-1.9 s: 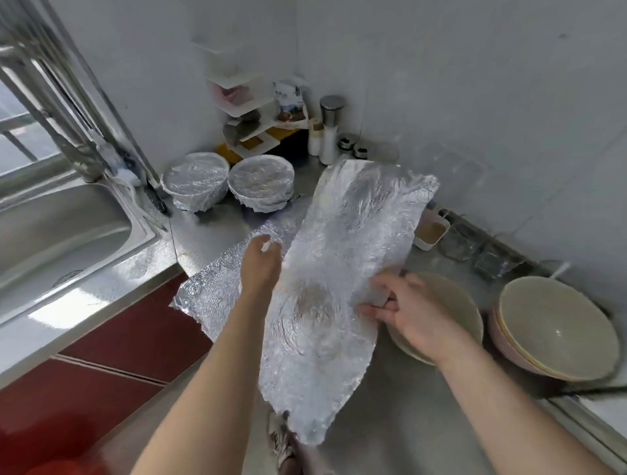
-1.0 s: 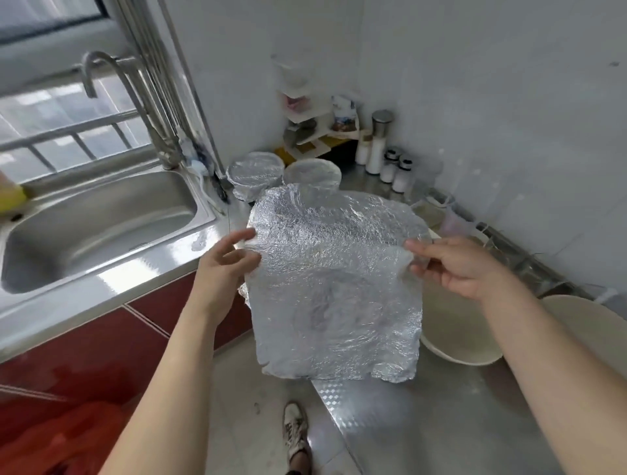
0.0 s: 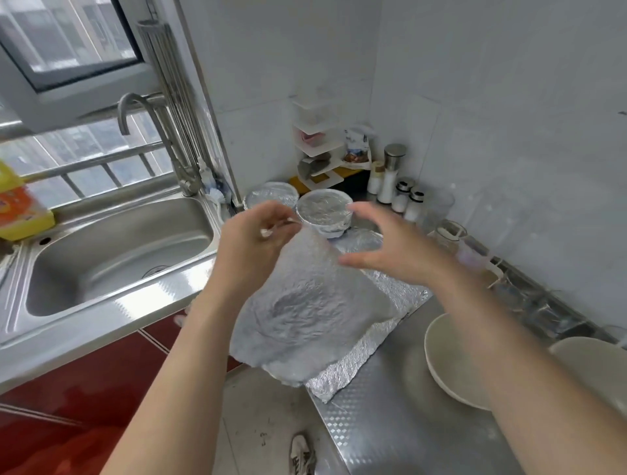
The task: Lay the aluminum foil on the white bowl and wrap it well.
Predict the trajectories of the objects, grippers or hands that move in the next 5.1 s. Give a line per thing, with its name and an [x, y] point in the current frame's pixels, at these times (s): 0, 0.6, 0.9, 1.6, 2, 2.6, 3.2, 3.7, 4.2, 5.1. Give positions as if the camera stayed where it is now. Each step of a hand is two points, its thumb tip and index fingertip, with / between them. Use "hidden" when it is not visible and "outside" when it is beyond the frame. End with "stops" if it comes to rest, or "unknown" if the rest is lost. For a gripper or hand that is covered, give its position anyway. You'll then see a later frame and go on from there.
aluminum foil sheet: [309, 304] [321, 287] [319, 306] [297, 324] [303, 330] [352, 291] [354, 283] [428, 291] [423, 323] [411, 331]
white bowl: [465, 360] [465, 360] [465, 360] [465, 360] [465, 360] [465, 360] [458, 340] [433, 356] hidden hidden
left hand: [298, 225]/[299, 221] [300, 212]/[299, 214] [294, 209]/[278, 229] [248, 233]/[242, 250] [250, 251]/[246, 264] [312, 244]/[301, 260] [296, 290]/[307, 273] [395, 332]/[383, 304] [350, 342]/[330, 324] [349, 339]/[346, 304]
right hand: [338, 259]/[348, 208] [332, 239]/[331, 237] [333, 251]/[326, 247] [369, 283]/[375, 288] [386, 282]/[387, 283] [412, 201]/[400, 192] [436, 360]/[422, 354] [451, 349]/[447, 348] [483, 376]/[493, 376] [489, 388]/[488, 377]

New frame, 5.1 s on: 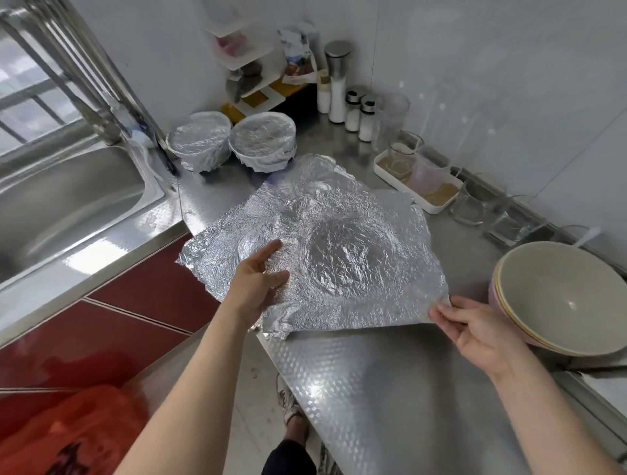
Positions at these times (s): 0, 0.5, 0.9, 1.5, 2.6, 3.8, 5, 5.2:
aluminum foil sheet: [353, 262] [356, 267] [362, 269] [362, 269] [373, 268] [328, 281] [340, 281] [342, 280]
white bowl: hidden hidden hidden hidden [373, 275] [324, 281] [337, 287] [340, 286]
left hand: [287, 279]/[282, 243] [286, 264]/[265, 231] [367, 322]/[372, 296] [355, 316]/[357, 308] [368, 304]/[359, 310] [245, 314]/[249, 265] [335, 342]/[337, 328] [342, 336]/[339, 336]
right hand: [435, 309]/[434, 298] [429, 282]/[427, 276] [438, 295]/[436, 288] [440, 296]/[444, 284] [396, 306]/[388, 314] [365, 326]/[351, 332] [336, 334]/[346, 332] [349, 331]/[356, 332]

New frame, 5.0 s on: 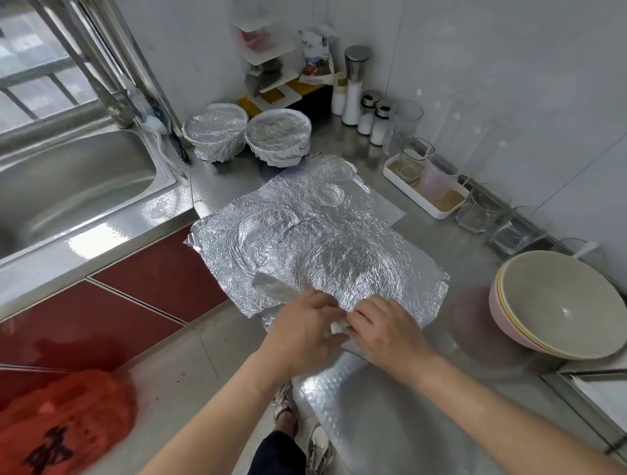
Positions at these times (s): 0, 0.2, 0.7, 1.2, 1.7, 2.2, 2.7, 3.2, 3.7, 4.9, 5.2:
aluminum foil sheet: [351, 274] [353, 274] [362, 283] [359, 291] [362, 294] [360, 294] [362, 294] [359, 298] [363, 300] [359, 309] [359, 307]
white bowl: [348, 279] [351, 279] [359, 284] [355, 295] [358, 297] [352, 301] [355, 299] [351, 299] [354, 302] [351, 308] [351, 307]
left hand: [343, 331]/[345, 319] [351, 326]/[346, 327] [338, 319]/[339, 321] [345, 346]/[345, 340] [337, 339]/[336, 343] [347, 352]/[342, 349] [330, 346]/[337, 348] [345, 355]/[344, 348] [324, 339]/[332, 344] [336, 353]/[339, 345] [335, 358]/[338, 354]
right hand: [344, 325]/[354, 323] [356, 322]/[363, 324] [351, 322]/[355, 331] [342, 345]/[348, 342] [352, 348]/[352, 356] [340, 361]/[347, 355] [353, 351]/[351, 359] [348, 358]/[351, 353] [345, 349]/[343, 355] [343, 358]/[344, 348] [356, 355]/[353, 354]

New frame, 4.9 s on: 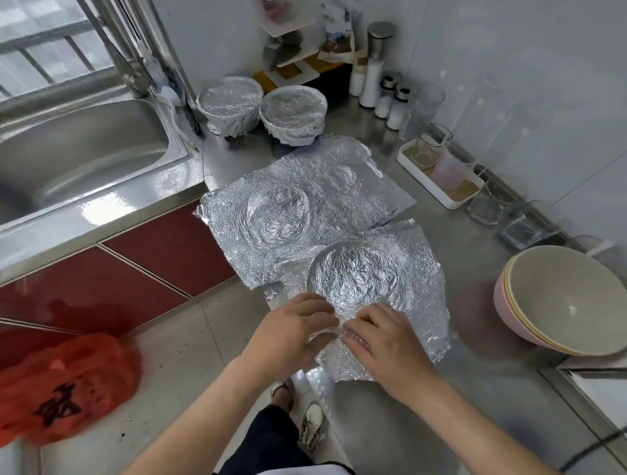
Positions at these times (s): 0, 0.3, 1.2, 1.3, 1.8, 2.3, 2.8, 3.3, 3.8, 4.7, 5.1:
left hand: [337, 331]/[340, 323] [335, 336]/[339, 333] [332, 336]/[333, 337] [332, 337]/[333, 337] [336, 333]/[335, 335] [330, 339]/[331, 333] [333, 330]/[336, 335] [337, 333]/[341, 332] [336, 334]/[341, 333] [364, 344]/[360, 338] [362, 349]/[359, 339]
right hand: [343, 336]/[344, 328] [356, 336]/[353, 334] [348, 339]/[348, 325] [342, 344]/[346, 335] [347, 334]/[346, 337] [343, 330]/[344, 326] [349, 331]/[353, 337] [355, 336]/[353, 332] [352, 343]/[355, 338] [374, 346]/[373, 345] [379, 348]/[380, 347]

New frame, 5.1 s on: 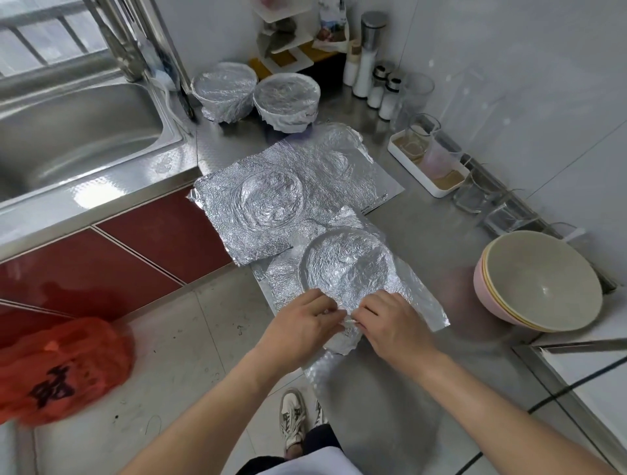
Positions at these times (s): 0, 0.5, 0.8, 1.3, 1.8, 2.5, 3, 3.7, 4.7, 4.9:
aluminum foil sheet: [349, 277] [353, 285] [351, 294] [350, 299] [354, 293] [357, 311] [362, 305] [361, 299] [349, 302] [350, 304]
white bowl: [347, 273] [353, 283] [352, 292] [354, 294] [358, 294] [360, 303] [362, 301] [361, 299] stops
left hand: [345, 322]/[343, 314] [326, 321]/[329, 321] [316, 326]/[322, 329] [354, 344]/[351, 338] [352, 347]/[349, 346] [349, 352]/[344, 349] [326, 339]/[336, 341] [337, 346]/[343, 348] [386, 359]/[374, 349] [371, 355]/[369, 351]
right hand: [362, 324]/[362, 322] [357, 339]/[352, 337] [349, 347]/[342, 347] [353, 339]/[356, 339] [368, 348]/[368, 348] [348, 356]/[356, 350] [351, 344]/[350, 352] [362, 346]/[365, 355] [399, 336]/[391, 317] [414, 321]/[418, 296]

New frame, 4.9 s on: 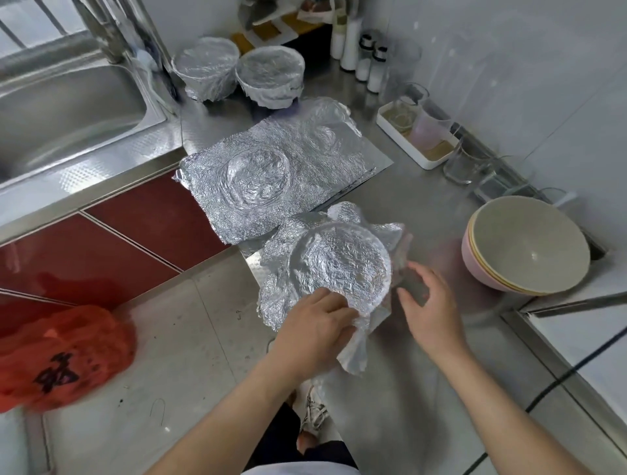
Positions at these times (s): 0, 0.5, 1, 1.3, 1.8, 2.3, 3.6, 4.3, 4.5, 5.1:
aluminum foil sheet: [334, 274] [331, 277] [332, 276] [330, 275] [337, 281] [334, 286] [332, 298] [325, 312] [324, 313] [326, 320]
white bowl: [340, 269] [338, 273] [340, 273] [339, 272] [342, 275] [338, 279] [332, 289] [326, 299] [327, 301] [329, 304]
left hand: [355, 323]/[353, 320] [376, 310]/[370, 314] [391, 295]/[384, 299] [395, 297]/[387, 294] [314, 265]/[311, 245] [328, 281]/[318, 254] [330, 259]/[320, 233] [322, 263]/[319, 244] [322, 260]/[320, 243] [324, 254]/[330, 245]
right hand: [400, 291]/[404, 265] [393, 273]/[385, 263] [387, 297]/[383, 294] [391, 301]/[383, 289] [384, 300]/[380, 298] [388, 273]/[376, 264] [358, 243]/[355, 231] [356, 251]/[352, 258] [354, 249]/[355, 265] [353, 255]/[348, 262]

